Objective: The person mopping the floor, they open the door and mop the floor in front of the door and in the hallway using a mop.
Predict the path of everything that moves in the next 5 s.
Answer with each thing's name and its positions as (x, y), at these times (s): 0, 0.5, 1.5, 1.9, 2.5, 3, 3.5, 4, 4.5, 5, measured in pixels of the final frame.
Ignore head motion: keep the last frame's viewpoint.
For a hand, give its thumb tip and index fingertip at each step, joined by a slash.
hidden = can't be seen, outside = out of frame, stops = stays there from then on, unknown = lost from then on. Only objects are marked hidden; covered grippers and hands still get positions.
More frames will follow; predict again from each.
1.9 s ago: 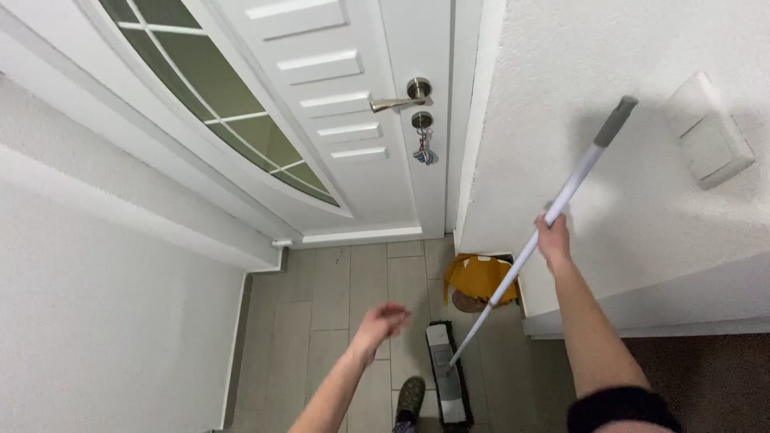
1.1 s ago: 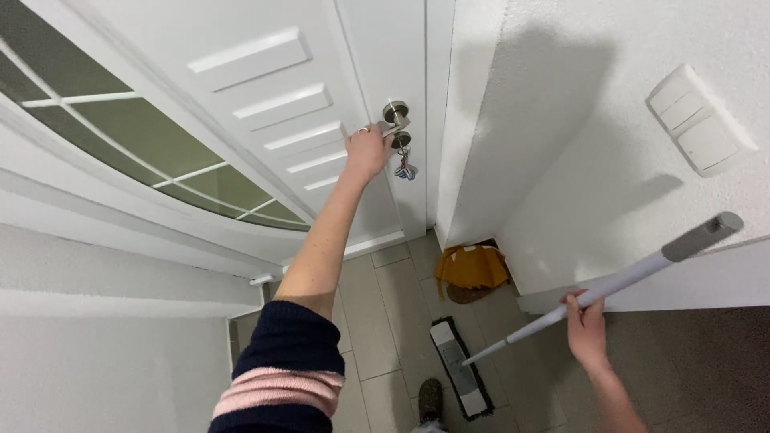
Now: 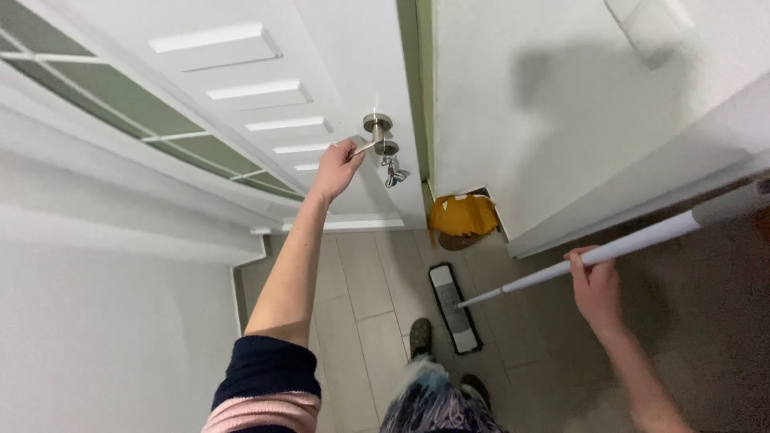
flat mop with grey handle: (547, 274) (540, 308) (426, 347) (400, 362) (370, 367) (335, 390) (290, 346) (306, 264) (336, 242) (311, 269)
white door with arched window: (247, 126) (233, 216) (104, 381) (72, 401) (72, 422) stops
left hand: (364, 154)/(357, 158) (318, 299)/(314, 299) outside outside outside/(271, 409) outside (225, 406)/outside (255, 287)/(258, 312) (284, 247)/(280, 272) (220, 267)/(224, 293)
right hand: (576, 255)/(575, 256) (550, 293)/(555, 289) (406, 341)/(415, 334) (382, 357)/(386, 351) (361, 375)/(361, 370) (333, 400)/(326, 392) (299, 351)/(290, 343) (310, 268)/(308, 265) (324, 227)/(327, 232) (302, 260)/(306, 255)

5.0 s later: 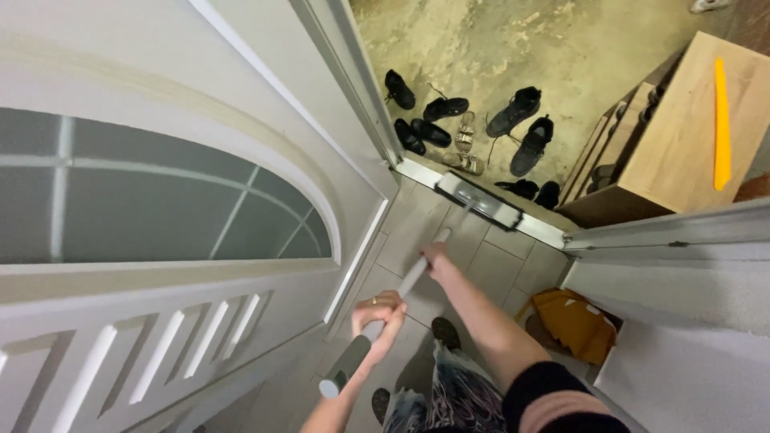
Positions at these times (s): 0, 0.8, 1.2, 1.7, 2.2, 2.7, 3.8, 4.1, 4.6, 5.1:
flat mop with grey handle: (421, 266) (429, 278) (429, 276) (389, 259) (412, 261) (452, 288) (387, 345) (390, 318) (387, 314) (334, 377)
left hand: (405, 303)/(388, 332) (387, 305)/(372, 331) (392, 303)/(371, 332) (372, 292)/(362, 324) (397, 297)/(385, 327) (432, 360)/(413, 376) outside outside outside outside
right hand: (421, 252)/(427, 248) (433, 261)/(432, 262) (434, 260)/(433, 261) (384, 246)/(387, 243) (412, 246)/(413, 244) (454, 274)/(455, 275) (374, 356)/(371, 356) (382, 317)/(379, 318) (377, 318)/(385, 311) (323, 386)/(321, 382)

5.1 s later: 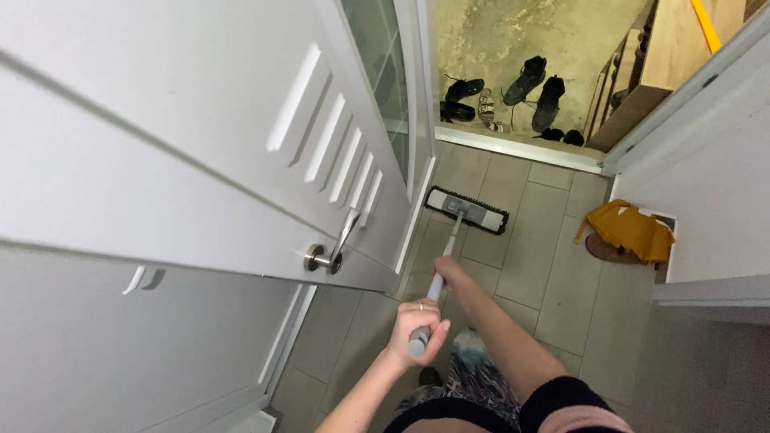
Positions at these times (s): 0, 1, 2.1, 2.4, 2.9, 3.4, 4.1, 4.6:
flat mop with grey handle: (445, 259) (453, 203) (431, 259) (450, 222) (447, 199) (432, 271) (461, 265) (521, 226)
left hand: (449, 321)/(429, 339) (461, 200)/(447, 222) (417, 319)/(400, 334) (454, 251)/(439, 268) (445, 209)/(435, 227) (395, 326)/(383, 342) (423, 306)/(413, 324) (535, 226)/(521, 248)
right hand: (437, 268)/(432, 268) (446, 200)/(444, 202) (423, 264)/(421, 264) (443, 229)/(441, 227) (440, 202)/(439, 203) (417, 280)/(419, 277) (446, 274)/(450, 271) (513, 225)/(511, 227)

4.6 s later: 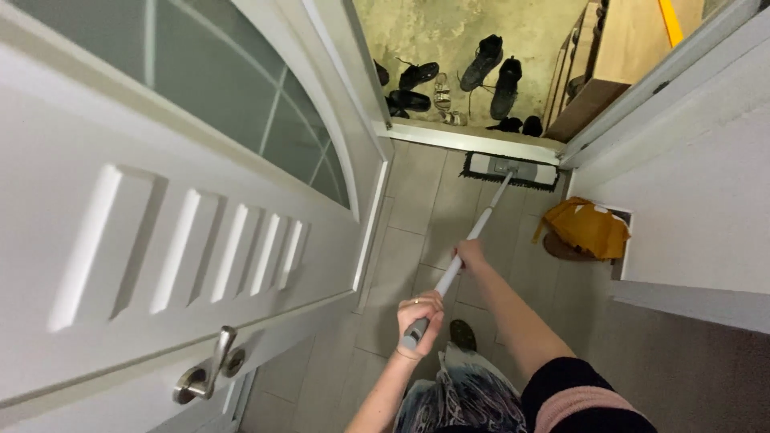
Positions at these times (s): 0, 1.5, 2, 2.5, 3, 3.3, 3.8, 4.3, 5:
flat mop with grey handle: (464, 249) (436, 349) (465, 293) (444, 302) (443, 326) (469, 294) (475, 280) (428, 327) (454, 320)
left hand: (444, 307)/(433, 328) outside (454, 421)/(439, 430) outside outside (458, 399)/(438, 407) (467, 365)/(449, 378) outside outside
right hand: (456, 249)/(454, 251) (420, 361)/(419, 360) (454, 294)/(456, 300) (433, 297)/(434, 301) (438, 315)/(443, 316) (462, 284)/(469, 285) (465, 273)/(471, 275) (411, 328)/(411, 333) (440, 335)/(440, 340)

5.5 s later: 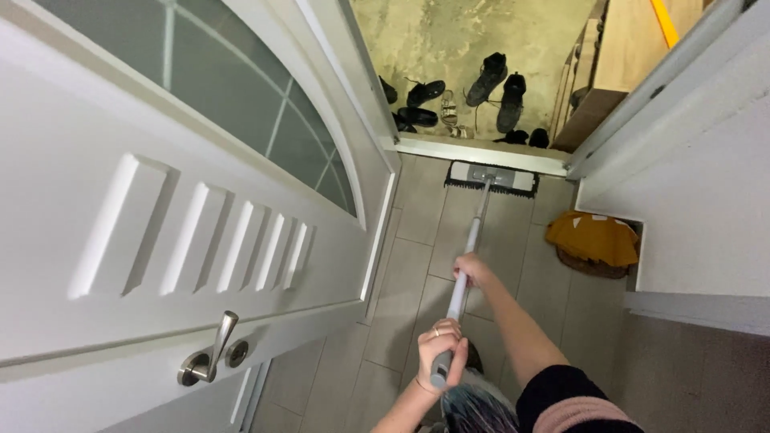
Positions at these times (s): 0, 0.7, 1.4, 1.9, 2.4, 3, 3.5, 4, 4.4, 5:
flat mop with grey handle: (467, 256) (396, 306) (371, 397) (399, 336) (458, 272) (451, 374) outside (462, 393) (479, 372) outside
left hand: (464, 337)/(456, 357) outside outside outside (456, 368)/(442, 389) outside outside outside outside outside
right hand: (457, 270)/(455, 274) (386, 324)/(383, 327) (356, 411)/(356, 412) (388, 347)/(391, 344) (448, 276)/(449, 276) (440, 399)/(448, 371) outside (449, 416)/(469, 382) (471, 391)/(485, 359) outside

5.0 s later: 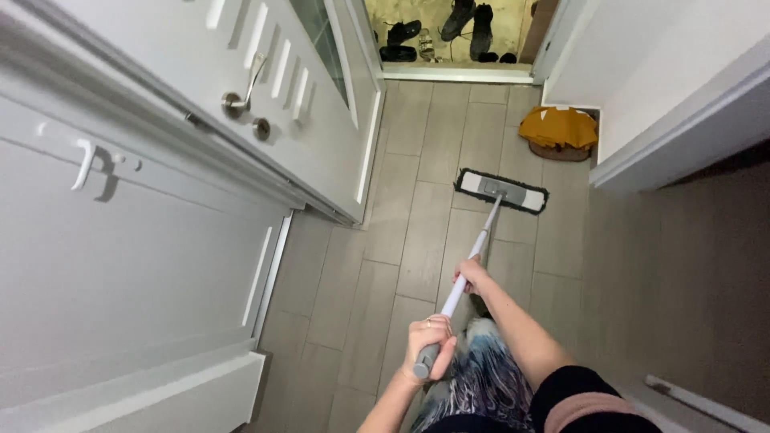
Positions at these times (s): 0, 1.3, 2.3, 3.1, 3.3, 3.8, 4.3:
flat mop with grey handle: (472, 257) (526, 237) (497, 349) (453, 301) (447, 264) (449, 236) (418, 311)
left hand: (456, 336)/(443, 353) (550, 276)/(536, 301) outside (415, 350)/(386, 365) (424, 304)/(396, 322) (449, 283)/(446, 310) outside
right hand: (457, 273)/(467, 262) (513, 243)/(523, 236) (480, 353)/(498, 346) (440, 292)/(446, 292) (435, 258)/(442, 257) (435, 244)/(443, 236) (399, 331)/(411, 315)

